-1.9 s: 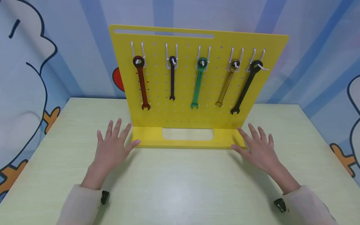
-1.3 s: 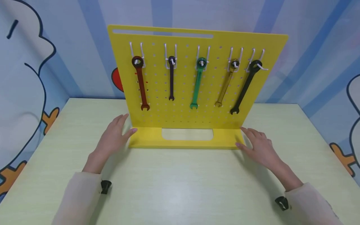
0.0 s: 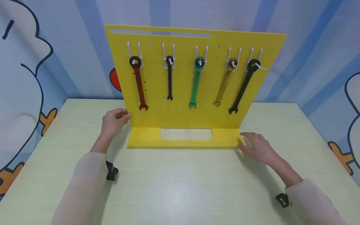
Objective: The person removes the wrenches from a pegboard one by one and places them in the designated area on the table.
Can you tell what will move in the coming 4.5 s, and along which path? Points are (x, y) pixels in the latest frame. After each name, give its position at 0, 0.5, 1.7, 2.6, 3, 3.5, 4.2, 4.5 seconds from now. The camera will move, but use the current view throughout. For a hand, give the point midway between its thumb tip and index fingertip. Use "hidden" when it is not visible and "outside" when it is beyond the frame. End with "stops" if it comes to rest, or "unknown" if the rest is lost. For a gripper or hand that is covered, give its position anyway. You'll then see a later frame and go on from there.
large black wrench: (244, 86) (244, 86) (244, 86) (249, 94) (249, 96) (255, 99) (238, 122) (228, 131)
right hand: (234, 137) (234, 129) (237, 95) (241, 101) (242, 104) (246, 108) (232, 126) (223, 134)

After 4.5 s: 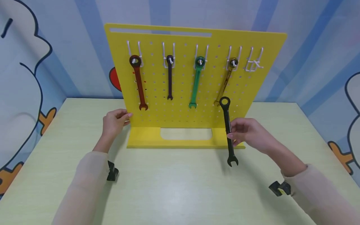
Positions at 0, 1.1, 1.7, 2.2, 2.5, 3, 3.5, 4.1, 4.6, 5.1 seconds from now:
large black wrench: (228, 131) (198, 159) (189, 167) (180, 174) (173, 179) (167, 180) (160, 181) (150, 183) (145, 183) (144, 183)
right hand: (223, 133) (196, 155) (187, 162) (179, 168) (173, 173) (168, 174) (161, 175) (156, 172) (152, 169) (152, 167)

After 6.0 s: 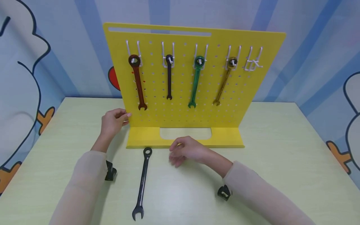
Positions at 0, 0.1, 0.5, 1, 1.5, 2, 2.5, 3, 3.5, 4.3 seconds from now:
gold wrench: (224, 82) (224, 82) (224, 82) (224, 82) (224, 82) (224, 82) (224, 82) (225, 84) (227, 88) (229, 91)
right hand: (171, 150) (174, 148) (183, 140) (194, 134) (209, 119) (218, 103) (222, 93) (221, 91) (221, 94) (223, 97)

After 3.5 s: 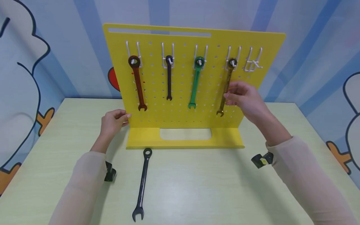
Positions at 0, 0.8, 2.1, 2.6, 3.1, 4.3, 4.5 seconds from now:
gold wrench: (227, 88) (229, 92) (232, 95) (227, 101) (212, 124) (184, 161) (178, 166)
right hand: (221, 94) (223, 98) (226, 101) (222, 108) (209, 127) (183, 158) (179, 163)

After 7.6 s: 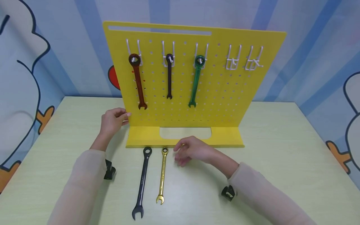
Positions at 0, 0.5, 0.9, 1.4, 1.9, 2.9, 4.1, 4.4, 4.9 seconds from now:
green wrench: (196, 81) (196, 81) (196, 81) (196, 81) (196, 81) (196, 84) (198, 89) (199, 90) (201, 90)
right hand: (176, 151) (185, 131) (192, 116) (197, 103) (197, 94) (196, 92) (196, 93) (196, 94) (199, 95)

